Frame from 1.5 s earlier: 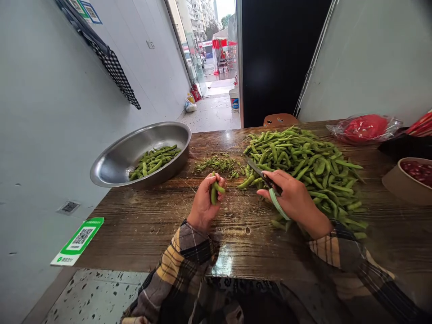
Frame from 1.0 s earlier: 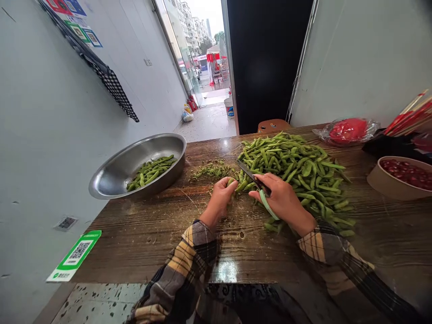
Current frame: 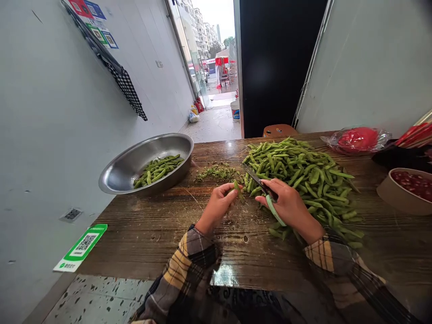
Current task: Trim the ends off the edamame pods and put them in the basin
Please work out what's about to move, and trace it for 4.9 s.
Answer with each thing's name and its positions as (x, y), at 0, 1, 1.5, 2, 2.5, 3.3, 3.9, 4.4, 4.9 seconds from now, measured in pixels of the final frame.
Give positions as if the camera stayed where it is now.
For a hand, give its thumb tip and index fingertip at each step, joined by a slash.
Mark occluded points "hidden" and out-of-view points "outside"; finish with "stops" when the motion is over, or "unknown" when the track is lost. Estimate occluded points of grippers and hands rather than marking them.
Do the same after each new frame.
scissors with pale green handles: (265, 191) (259, 205) (261, 199) (259, 199) (260, 198) (262, 193) (282, 182) (293, 174) (303, 169)
small handful of edamame pods: (236, 186) (230, 199) (224, 193) (227, 194) (229, 193) (215, 191) hidden hidden hidden
left hand: (240, 190)/(243, 190) (243, 200)/(247, 199) (229, 190)/(229, 189) (229, 190)/(227, 188) (230, 191)/(228, 189) (223, 192)/(223, 194) (223, 215)/(226, 196) (241, 211)/(242, 198) (290, 230)/(298, 210)
right hand: (257, 197)/(258, 182) (254, 214)/(249, 197) (257, 208)/(253, 192) (254, 208)/(252, 189) (254, 206)/(252, 191) (256, 199)/(255, 185) (271, 184)/(272, 173) (282, 175)/(282, 165) (293, 168)/(291, 159)

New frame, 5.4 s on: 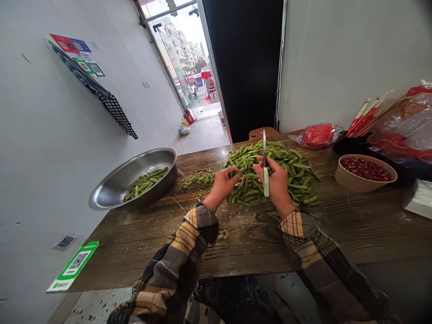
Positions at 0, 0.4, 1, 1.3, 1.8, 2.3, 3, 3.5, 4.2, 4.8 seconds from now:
scissors with pale green handles: (265, 166) (256, 173) (221, 191) (237, 179) (226, 194) (226, 193) (221, 201) (222, 202) (224, 203) (225, 203)
few green edamame pods: hidden (225, 196) (223, 198) (221, 198) (212, 193) (214, 202) (201, 202) (204, 206) (197, 204) (203, 206)
left hand: (240, 177)/(240, 175) (233, 196)/(232, 197) (229, 211)/(233, 208) (218, 196)/(221, 201) (206, 193)/(213, 193) (220, 205)/(223, 198) (203, 193)/(208, 200) (207, 196)/(212, 202) (199, 191)/(203, 201) (205, 195)/(212, 206)
right hand: (255, 166)/(256, 159) (246, 174)/(247, 166) (209, 195)/(212, 185) (227, 180)/(228, 174) (219, 195)/(218, 184) (219, 197)/(216, 191) (216, 211)/(213, 194) (217, 212)/(213, 193) (219, 211)/(217, 199) (221, 212)/(218, 200)

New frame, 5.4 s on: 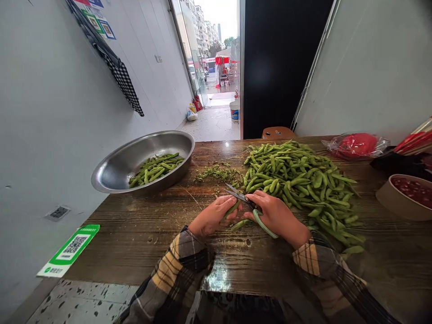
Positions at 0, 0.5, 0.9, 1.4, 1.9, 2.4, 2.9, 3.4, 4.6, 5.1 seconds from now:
few green edamame pods: (232, 208) (226, 191) (220, 188) (223, 190) (224, 191) (218, 193) (219, 198) (220, 189) (225, 187) (224, 189)
left hand: (238, 197)/(241, 210) (231, 192)/(232, 191) (221, 184)/(218, 185) (227, 187)/(224, 188) (228, 187)/(225, 189) (220, 186)/(218, 187) (222, 190)/(226, 189) (222, 187)/(221, 183) stops
right hand: (246, 215)/(244, 200) (249, 203)/(249, 192) (245, 210)/(245, 193) (244, 212)/(245, 191) (244, 208)/(245, 195) (246, 206)/(247, 194) (246, 206)/(247, 194) (246, 207)/(247, 193) (244, 207)/(246, 194) (243, 209)/(244, 196)

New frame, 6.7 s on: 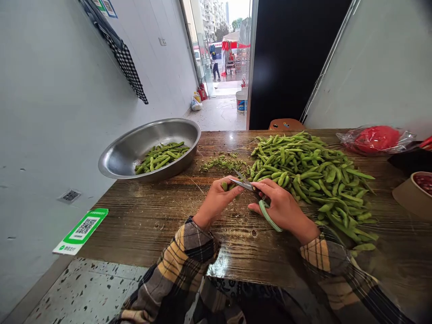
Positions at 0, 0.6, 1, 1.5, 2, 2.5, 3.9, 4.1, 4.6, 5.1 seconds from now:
scissors with pale green handles: (258, 195) (257, 196) (259, 195) (258, 193) (260, 196) (265, 188) (270, 186) (268, 187) (261, 193) (261, 195)
few green edamame pods: (225, 186) (229, 187) (224, 184) (220, 186) (223, 187) (202, 166) hidden hidden hidden hidden
green edamame pod: (260, 210) (260, 210) (260, 210) (260, 210) (260, 210) (260, 210) (249, 180) (244, 178) (241, 181) (241, 185)
left hand: (247, 189)/(246, 188) (248, 191)/(247, 189) (242, 184)/(239, 185) (234, 179)/(231, 179) (237, 180)/(232, 183) (217, 164)/(214, 166) (252, 182)/(253, 176) (249, 182)/(248, 182) (249, 184)/(248, 187) (253, 189)/(252, 193)
right hand: (250, 206)/(248, 187) (251, 205)/(249, 190) (252, 203)/(252, 188) (250, 204)/(250, 185) (250, 200)/(250, 186) (256, 192)/(259, 178) (261, 190)/(261, 176) (259, 192)/(260, 177) (254, 203)/(252, 185) (254, 204)/(251, 186)

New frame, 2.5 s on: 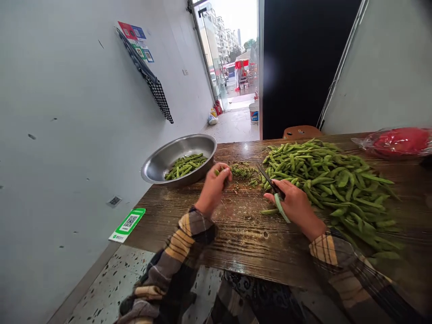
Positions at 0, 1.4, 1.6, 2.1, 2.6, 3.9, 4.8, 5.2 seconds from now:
scissors with pale green handles: (275, 192) (280, 190) (278, 191) (272, 196) (271, 197) (273, 194) (292, 182) (301, 176)
green edamame pod: (269, 212) (258, 183) (254, 182) (252, 184) (252, 188) (246, 180) (247, 180) hidden
left hand: (230, 170)/(229, 171) (261, 185)/(263, 180) (258, 185)/(259, 185) (259, 187)/(259, 190) (262, 191)/(262, 195) (247, 181)/(245, 179) (245, 179)/(244, 180) (284, 211)/(289, 207)
right hand: (267, 195)/(269, 183) (270, 193)/(271, 180) (269, 194)/(270, 182) (265, 205)/(263, 188) (265, 206)/(262, 190) (267, 203)/(266, 185) (280, 184)/(282, 172) (288, 175)/(290, 167)

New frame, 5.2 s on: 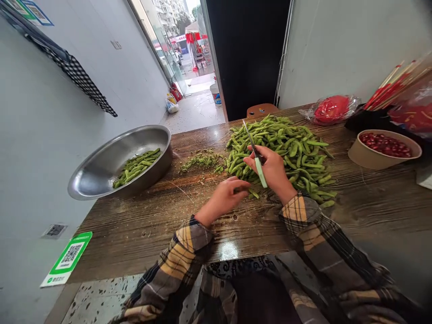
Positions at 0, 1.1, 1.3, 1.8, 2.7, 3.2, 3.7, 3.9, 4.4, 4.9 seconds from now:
scissors with pale green handles: (257, 157) (237, 179) (236, 183) (236, 184) (236, 186) (235, 182) (233, 185) (233, 185) (251, 164) (244, 168)
green edamame pod: (254, 193) (204, 168) (209, 171) (211, 177) (213, 176) (209, 174) (208, 180) (209, 179) (217, 190) hidden
short edamame pod: hidden hidden hidden hidden hidden hidden hidden hidden (246, 199) (229, 187)
left hand: (247, 193)/(251, 189) (209, 175)/(207, 173) (214, 177)/(212, 176) (220, 179)/(219, 180) (224, 184)/(223, 183) (211, 175)/(212, 174) (216, 178)/(216, 179) (215, 180)/(214, 180) (224, 178)/(226, 183) (246, 199)/(245, 199)
right hand: (245, 158)/(247, 149) (232, 188)/(229, 174) (231, 194)/(226, 178) (231, 193)/(227, 181) (232, 196)/(229, 185) (231, 190)/(228, 176) (229, 194)/(225, 180) (231, 194)/(225, 181) (239, 167)/(241, 156) (237, 171)/(237, 159)

